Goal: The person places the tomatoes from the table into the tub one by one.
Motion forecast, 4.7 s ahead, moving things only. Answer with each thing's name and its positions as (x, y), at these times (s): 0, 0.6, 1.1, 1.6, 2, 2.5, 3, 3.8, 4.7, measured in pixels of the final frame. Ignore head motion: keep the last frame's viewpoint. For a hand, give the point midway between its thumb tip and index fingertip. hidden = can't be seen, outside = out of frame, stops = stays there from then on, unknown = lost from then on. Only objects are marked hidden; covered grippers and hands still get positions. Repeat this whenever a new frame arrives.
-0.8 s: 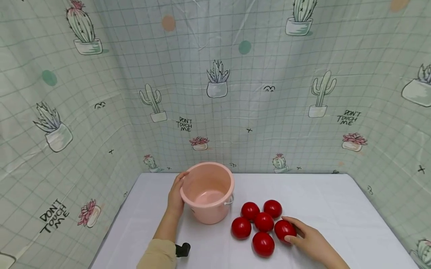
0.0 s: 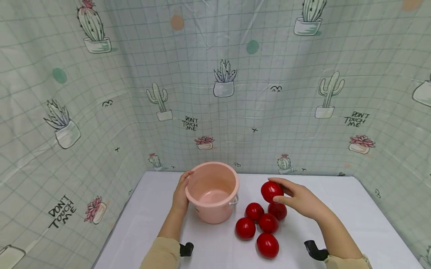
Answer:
red tomato: (272, 191) (240, 170) (219, 176) (209, 183) (205, 189) (207, 196) (216, 195) stops
right hand: (271, 187) (241, 167) (218, 171) (206, 179) (203, 186) (203, 188) (204, 177) (246, 180) (272, 201)

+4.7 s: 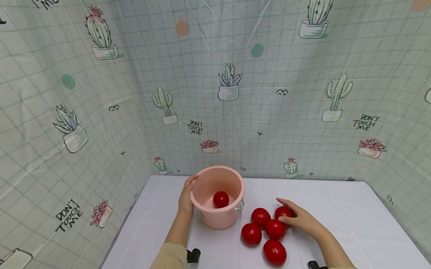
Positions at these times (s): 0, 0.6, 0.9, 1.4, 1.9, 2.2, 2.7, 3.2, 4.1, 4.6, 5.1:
red tomato: (284, 214) (283, 215) (283, 215) (284, 212) (281, 202) (276, 193) (258, 173) (234, 171) (210, 180) (209, 189) (214, 192)
right hand: (278, 206) (279, 209) (279, 210) (279, 206) (278, 195) (274, 186) (256, 168) (233, 166) (207, 177) (204, 188) (209, 190)

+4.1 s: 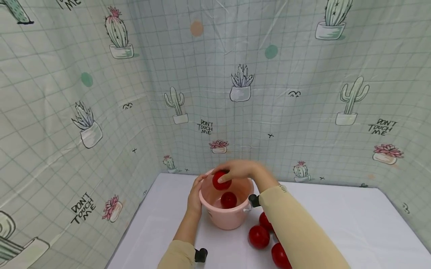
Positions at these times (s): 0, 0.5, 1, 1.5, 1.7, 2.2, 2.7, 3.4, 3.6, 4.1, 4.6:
red tomato: (222, 180) (220, 189) (224, 192) (223, 207) stops
right hand: (217, 177) (213, 188) (218, 190) (218, 189) (216, 185) (232, 177) (263, 185) (281, 213) (281, 216) (282, 223) (282, 224)

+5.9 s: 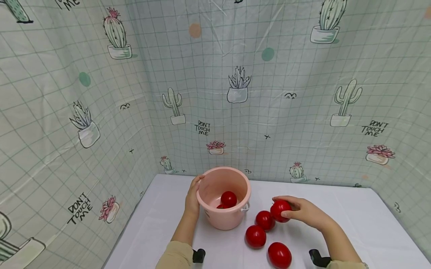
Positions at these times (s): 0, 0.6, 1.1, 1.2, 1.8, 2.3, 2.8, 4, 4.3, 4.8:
red tomato: (281, 211) (274, 199) (264, 185) (260, 183) (237, 179) (222, 185) (215, 189) (214, 203) stops
right hand: (277, 204) (272, 193) (260, 181) (257, 179) (235, 175) (219, 180) (211, 187) (217, 182) (229, 177) (266, 198)

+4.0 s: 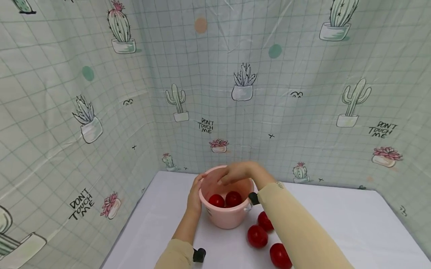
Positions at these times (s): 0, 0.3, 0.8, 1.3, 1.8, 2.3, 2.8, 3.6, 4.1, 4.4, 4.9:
red tomato: (280, 256) (280, 256) (280, 256) (280, 256) (280, 256) (280, 256) (284, 256) (280, 230) (276, 205) (272, 195) (261, 183)
right hand: (220, 181) (232, 176) (270, 198) (282, 227) (286, 247) (284, 252) (284, 250) (281, 224) (277, 200) (273, 190) (263, 178)

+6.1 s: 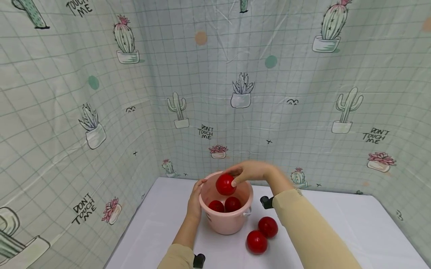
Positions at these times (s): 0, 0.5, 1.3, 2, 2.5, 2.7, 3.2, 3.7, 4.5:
red tomato: (226, 185) (222, 191) (228, 203) stops
right hand: (227, 179) (222, 187) (218, 189) (223, 182) (238, 181) (246, 182) (265, 193) (271, 208) (269, 220)

